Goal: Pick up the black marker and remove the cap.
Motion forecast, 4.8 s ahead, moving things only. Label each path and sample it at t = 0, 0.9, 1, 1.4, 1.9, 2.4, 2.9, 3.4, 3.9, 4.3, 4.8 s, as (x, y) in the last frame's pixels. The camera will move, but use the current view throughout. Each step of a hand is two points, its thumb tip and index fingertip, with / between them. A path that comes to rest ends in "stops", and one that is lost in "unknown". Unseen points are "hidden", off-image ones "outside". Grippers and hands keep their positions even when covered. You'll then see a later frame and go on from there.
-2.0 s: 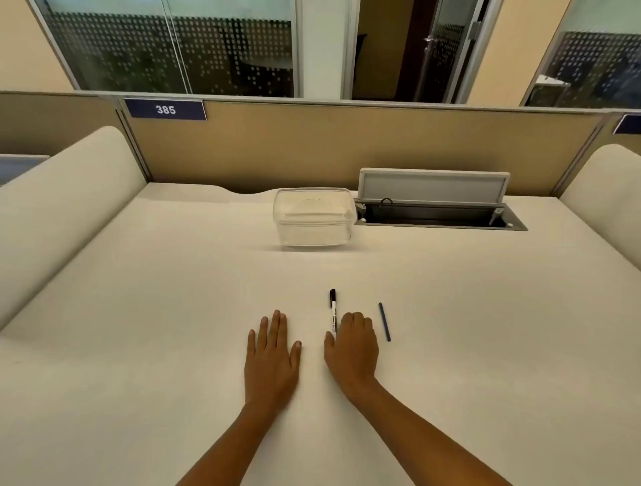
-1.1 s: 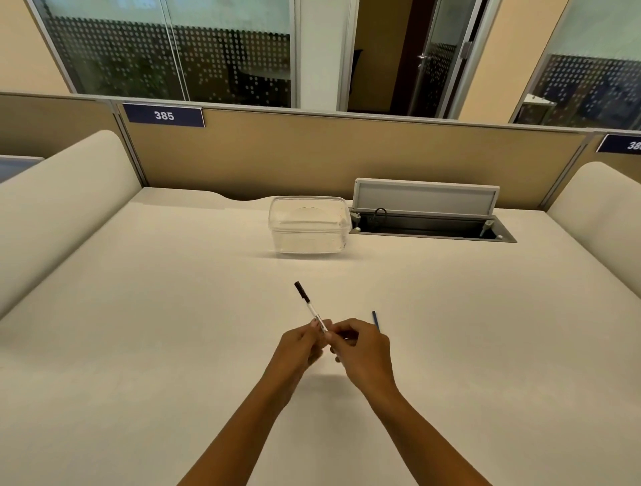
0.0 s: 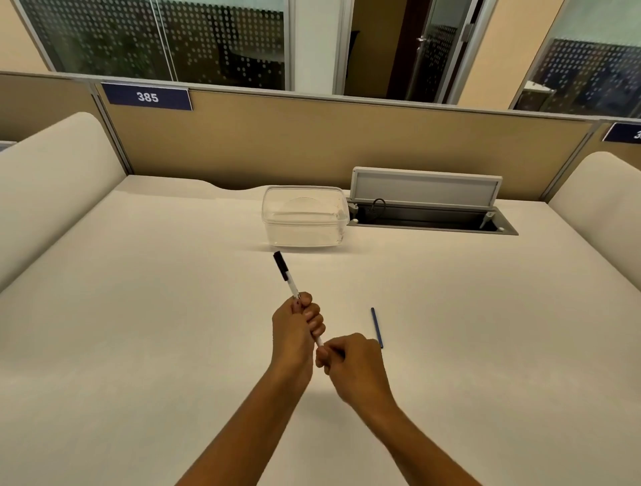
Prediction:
white marker with black cap: (298, 303) (283, 290) (282, 289) (298, 291) (296, 283) (296, 288) (289, 298) (298, 286) (283, 282) (293, 282) (287, 285)
left hand: (302, 312)/(311, 308) (296, 311)/(302, 298) (292, 304)/(301, 295) (298, 291)/(314, 290) (297, 286)/(306, 280) (299, 288)/(312, 288) (297, 308)/(311, 303) (304, 305)/(302, 290) (298, 297)/(305, 290) (301, 298)/(309, 291) (294, 292)/(306, 289)
right hand: (322, 347)/(313, 363) (305, 344)/(308, 336) (306, 341)/(303, 340) (331, 347)/(323, 359) (317, 332)/(317, 334) (312, 349)/(305, 360) (328, 347)/(319, 357) (314, 318)/(318, 343) (320, 333)/(317, 334) (320, 326)/(316, 337) (318, 324)/(321, 321)

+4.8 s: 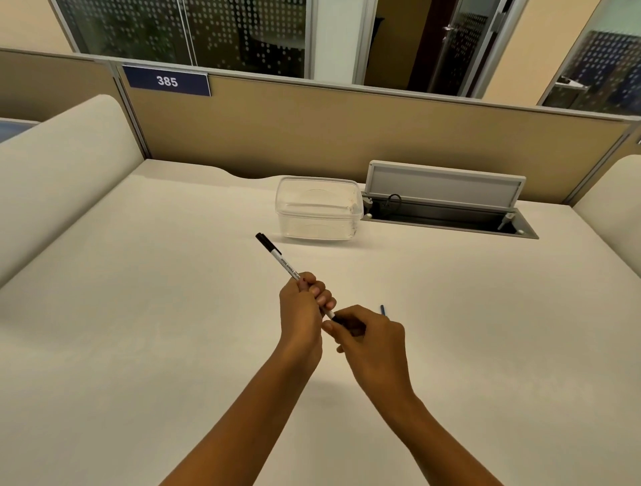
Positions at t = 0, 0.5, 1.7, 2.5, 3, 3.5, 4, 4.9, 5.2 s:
white marker with black cap: (297, 278) (300, 284) (297, 285) (302, 282) (302, 286) (302, 286) (306, 290) (304, 293) (299, 294)
left hand: (305, 285)/(317, 283) (308, 292)/(316, 287) (304, 295)/(312, 286) (309, 293)/(315, 283) (310, 298)/(316, 288) (311, 299)/(317, 289) (314, 300)/(321, 293) (311, 306)/(316, 296) (307, 305)/(311, 296)
right hand: (327, 319)/(330, 316) (331, 323)/(339, 318) (332, 320)/(329, 333) (336, 315)/(336, 324) (336, 316)/(332, 327) (337, 318)/(338, 328) (334, 324)/(335, 337) (330, 339)/(340, 331) (331, 326)/(327, 339)

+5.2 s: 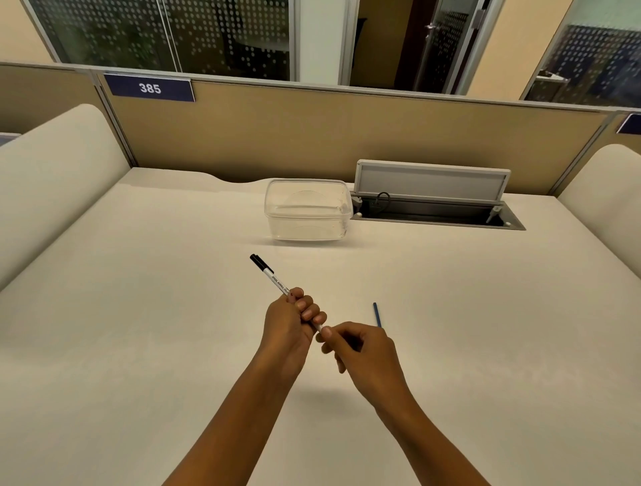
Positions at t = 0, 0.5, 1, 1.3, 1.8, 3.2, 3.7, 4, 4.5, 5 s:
white marker with black cap: (289, 296) (290, 291) (287, 289) (289, 288) (291, 281) (296, 279) (299, 273) (299, 271) (299, 266) (236, 235)
short black marker end plug: hidden hidden hidden hidden (327, 325) hidden hidden hidden hidden (343, 320)
left hand: (299, 306)/(302, 298) (300, 307)/(304, 294) (297, 305)/(300, 293) (297, 297)/(304, 289) (296, 291)/(302, 283) (302, 288)/(310, 284) (305, 288)/(311, 279) (308, 284)/(310, 274) (309, 285)/(312, 273) (259, 253)/(250, 238)
right hand: (323, 326)/(319, 340) (318, 329)/(324, 334) (316, 329)/(318, 328) (318, 330)/(324, 329) (319, 326)/(318, 331) (323, 325)/(325, 324) (328, 311)/(326, 313) (328, 310)/(329, 308) (325, 306)/(320, 316) (337, 343)/(341, 346)

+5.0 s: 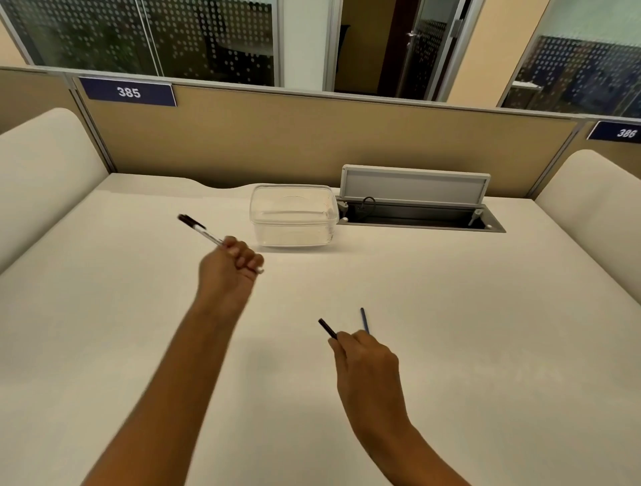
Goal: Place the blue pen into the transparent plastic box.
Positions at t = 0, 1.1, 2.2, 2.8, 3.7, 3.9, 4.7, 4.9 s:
white marker with black cap: (220, 243) (251, 301) (274, 319) (274, 316) (228, 321) (215, 318) (240, 309) (242, 306)
short black marker end plug: (330, 331) (334, 351) stops
thin blue pen refill: hidden hidden hidden hidden (276, 345) (284, 341) (302, 201) (295, 195)
left hand: (244, 262)/(235, 246) (266, 316)/(261, 301) (272, 332)/(282, 343) (266, 327)/(282, 333) (248, 332)/(245, 326) (244, 328)/(234, 319) (252, 308)/(262, 303) (251, 305)/(263, 301)
right hand: (325, 351)/(329, 354) (335, 356)/(337, 358) (341, 348)/(341, 344) (331, 341)/(328, 336) (284, 350)/(283, 348) (297, 347)/(295, 346) (309, 210)/(311, 210) (302, 204)/(305, 204)

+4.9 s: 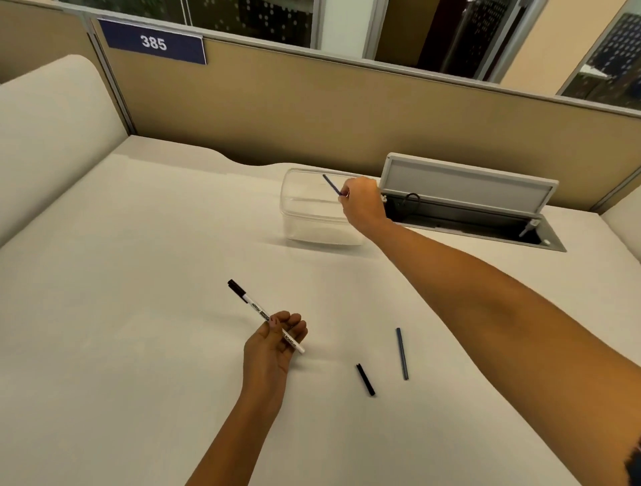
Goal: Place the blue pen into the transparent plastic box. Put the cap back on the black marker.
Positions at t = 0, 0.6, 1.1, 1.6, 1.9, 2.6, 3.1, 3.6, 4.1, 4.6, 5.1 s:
white marker with black cap: (266, 317) (256, 312) (282, 323) (294, 345) (296, 351) (296, 351) (307, 355) (309, 356) (303, 353) (294, 357) (291, 354)
thin blue pen refill: (403, 354) (403, 354) (403, 354) (403, 354) (408, 349) (363, 402) (365, 390) hidden hidden hidden hidden
short black marker end plug: (366, 380) (366, 380) (366, 380) (366, 380) (366, 380) (366, 380) (366, 380) (366, 380) (366, 380) (365, 381) (349, 378)
thin blue pen refill: (335, 186) (330, 213) stops
left hand: (277, 317)/(292, 314) (266, 313)/(279, 311) (291, 324)/(306, 326) (305, 340)/(320, 340) (307, 345)/(319, 345) (307, 345)/(313, 337) (320, 348)/(322, 344) (324, 350)/(325, 342) (315, 345)/(311, 336) (309, 352)/(303, 340) (306, 348)/(306, 338)
right hand: (341, 197)/(344, 197) (333, 202)/(336, 199) (388, 235)/(389, 237) (405, 346)/(413, 351) (411, 355)/(414, 358) (354, 399)/(358, 398) (348, 384)/(343, 374) (353, 391)/(338, 362) (372, 373)/(372, 361) (369, 379)/(368, 377) (348, 385)/(349, 376)

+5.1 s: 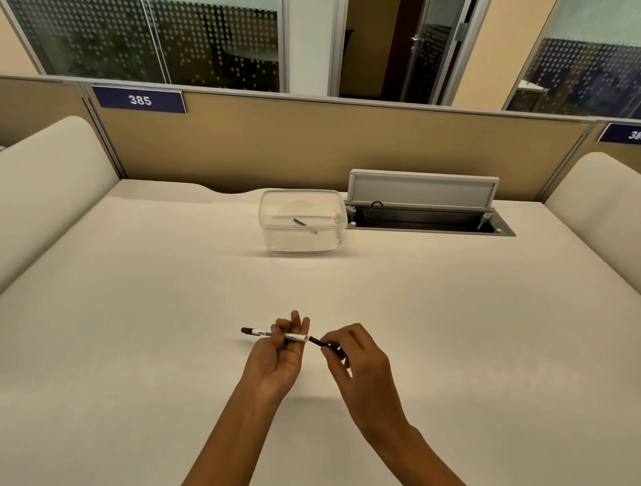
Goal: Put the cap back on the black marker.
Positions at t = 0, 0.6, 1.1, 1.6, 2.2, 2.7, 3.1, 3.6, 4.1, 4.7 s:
white marker with black cap: (274, 335) (268, 335) (272, 332) (275, 322) (278, 317) (286, 311) (279, 308) (280, 310) (282, 305) (289, 300)
left hand: (288, 329)/(286, 319) (280, 327)/(284, 321) (283, 325)/(290, 322) (284, 317)/(294, 316) (287, 314)/(299, 313) (295, 308)/(309, 309) (289, 305)/(304, 307) (288, 305)/(301, 309) (290, 306)/(301, 310) (297, 301)/(310, 308)
right hand: (322, 349)/(323, 342) (319, 355)/(320, 350) (324, 353)/(312, 341) (320, 345)/(322, 341) (327, 338)/(322, 354) (335, 328)/(332, 361) (327, 337)/(327, 344) (338, 326)/(319, 359) (326, 332)/(326, 360) (329, 339)/(326, 367)

